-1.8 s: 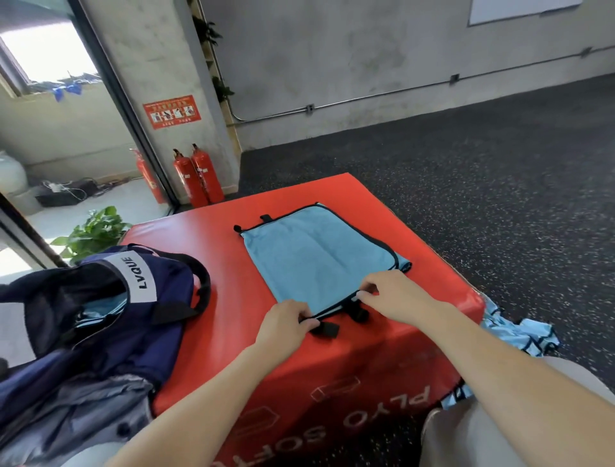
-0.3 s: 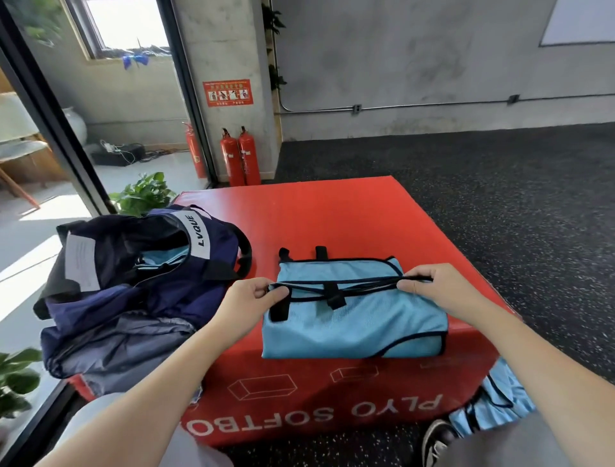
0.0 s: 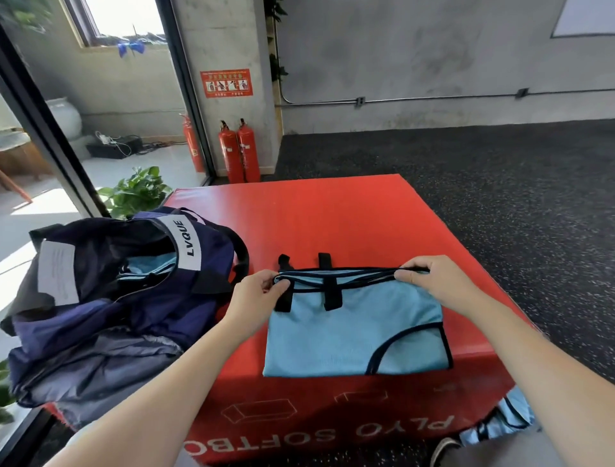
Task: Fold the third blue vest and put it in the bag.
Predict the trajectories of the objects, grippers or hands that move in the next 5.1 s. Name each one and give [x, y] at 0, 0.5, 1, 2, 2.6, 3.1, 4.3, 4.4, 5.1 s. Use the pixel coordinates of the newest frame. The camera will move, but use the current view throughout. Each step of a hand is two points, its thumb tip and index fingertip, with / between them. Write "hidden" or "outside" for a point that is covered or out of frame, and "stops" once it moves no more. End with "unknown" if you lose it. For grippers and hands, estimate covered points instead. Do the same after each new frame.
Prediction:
light blue vest with black trim: [356, 323] [354, 316] [342, 314] [354, 314] [332, 304] [333, 291] [340, 302] stops
left hand: [285, 281]/[285, 287] [289, 272]/[277, 276] [300, 262]/[286, 251] [298, 263]/[295, 267] [366, 274]/[356, 256] [340, 320]/[336, 307] [294, 296]/[291, 294] [293, 282]/[292, 280] [303, 273]/[289, 260]
right hand: [393, 274]/[397, 278] [386, 269]/[391, 264] [320, 262]/[330, 259] [380, 266]/[378, 268] [374, 310]/[388, 311] [375, 326]/[377, 316] [381, 286]/[387, 290] [376, 274]/[380, 278] [360, 272]/[368, 276]

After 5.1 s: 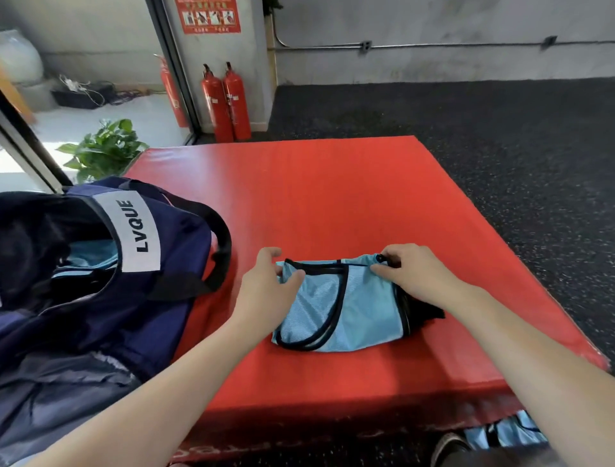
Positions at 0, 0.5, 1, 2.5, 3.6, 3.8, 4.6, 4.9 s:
light blue vest with black trim: [346, 304] [342, 302] [341, 303] [342, 260] [346, 309] [345, 309] [325, 299] [324, 298]
left hand: [299, 270]/[282, 251] [276, 296]/[288, 278] [286, 278]/[301, 268] [321, 306]/[318, 304] [305, 277]/[298, 289] [304, 280]/[294, 288] [325, 303]/[322, 310] [329, 306]/[318, 293]
right hand: [372, 267]/[382, 272] [365, 254]/[371, 258] [355, 262]/[368, 273] [347, 310]/[352, 304] [361, 272]/[375, 280] [359, 272]/[374, 282] [347, 283]/[364, 287] [340, 299]/[355, 294]

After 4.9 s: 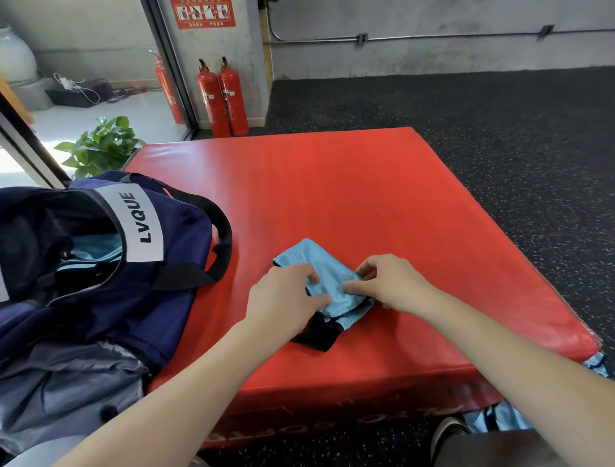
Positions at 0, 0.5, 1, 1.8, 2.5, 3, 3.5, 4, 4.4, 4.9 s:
light blue vest with black trim: [324, 286] [322, 286] [304, 264] [27, 282] [36, 239] [74, 215] [73, 226] [70, 228] [70, 228] hidden
left hand: [329, 292]/[318, 281] [307, 285]/[315, 275] [284, 268]/[290, 251] [4, 300]/outside [1, 257]/outside [43, 228]/[29, 209] [60, 239]/[42, 228] [107, 257]/[105, 236] [309, 295]/[316, 272] [588, 387]/[602, 368]
right hand: [340, 286]/[354, 281] [349, 282]/[346, 274] [339, 259]/[349, 239] [76, 289]/[73, 247] [73, 240]/[73, 220] [91, 225]/[99, 195] [83, 239]/[101, 204] [124, 271]/[112, 253] [355, 298]/[347, 284] [576, 371]/[571, 358]

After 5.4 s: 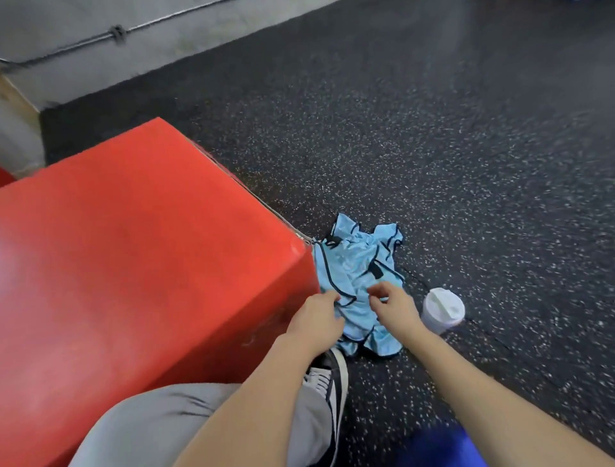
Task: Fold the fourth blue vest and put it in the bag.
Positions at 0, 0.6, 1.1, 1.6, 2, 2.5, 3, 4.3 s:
light blue vest with black trim: [357, 274] [352, 269] [352, 275] [365, 279] [371, 253] [234, 39] outside [63, 302]
left hand: [339, 315]/[341, 296] [347, 306]/[342, 289] [343, 310]/[338, 294] [338, 260]/[335, 235] [331, 85]/[319, 57] unknown
right hand: [372, 298]/[367, 292] [348, 298]/[351, 292] [358, 284]/[357, 284] [370, 206]/[366, 211] [339, 24]/[334, 40] unknown

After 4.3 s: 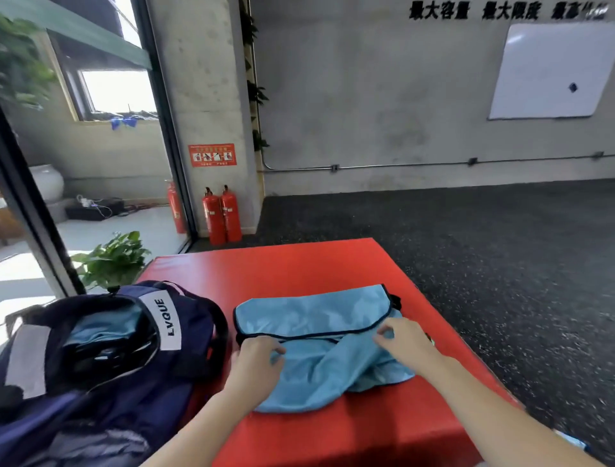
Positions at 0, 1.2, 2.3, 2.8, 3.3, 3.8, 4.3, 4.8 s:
light blue vest with black trim: [322, 345] [322, 323] [323, 324] [325, 322] [321, 327] [325, 332] [327, 343] [324, 365]
left hand: [278, 355]/[285, 349] [307, 350]/[306, 360] [300, 340]/[306, 336] [306, 351]/[311, 345] [270, 344]/[280, 337] [232, 360]/[245, 354] [205, 391]/[233, 384] [232, 409]/[255, 409]
right hand: [374, 339]/[377, 341] [336, 347]/[336, 340] [308, 352]/[310, 355] [320, 348]/[318, 347] [372, 346]/[364, 342] [424, 354]/[413, 347] [437, 369]/[417, 372] [408, 392]/[396, 394]

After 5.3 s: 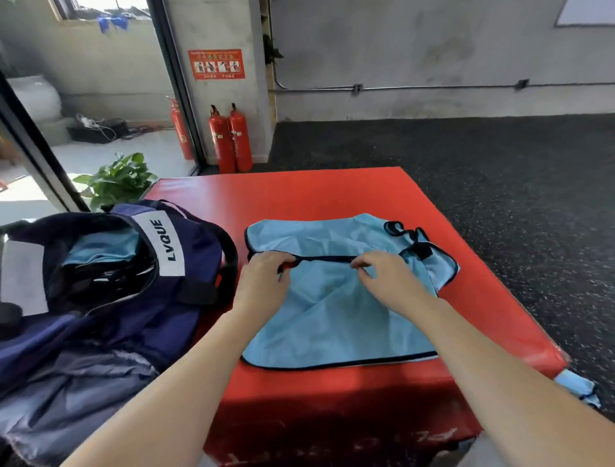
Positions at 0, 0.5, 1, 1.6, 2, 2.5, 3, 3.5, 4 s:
left hand: [283, 271]/[294, 259] [281, 255]/[288, 252] [300, 246]/[303, 252] [262, 259]/[273, 256] [261, 288]/[273, 282] [356, 312]/[343, 273] [320, 275]/[331, 267] [270, 295]/[290, 285] [278, 329]/[290, 332]
right hand: [360, 269]/[350, 267] [322, 258]/[315, 256] [310, 254]/[310, 250] [376, 259]/[368, 253] [406, 283]/[392, 279] [361, 289]/[356, 285] [390, 286]/[382, 281] [422, 284]/[424, 285] [440, 304]/[425, 308]

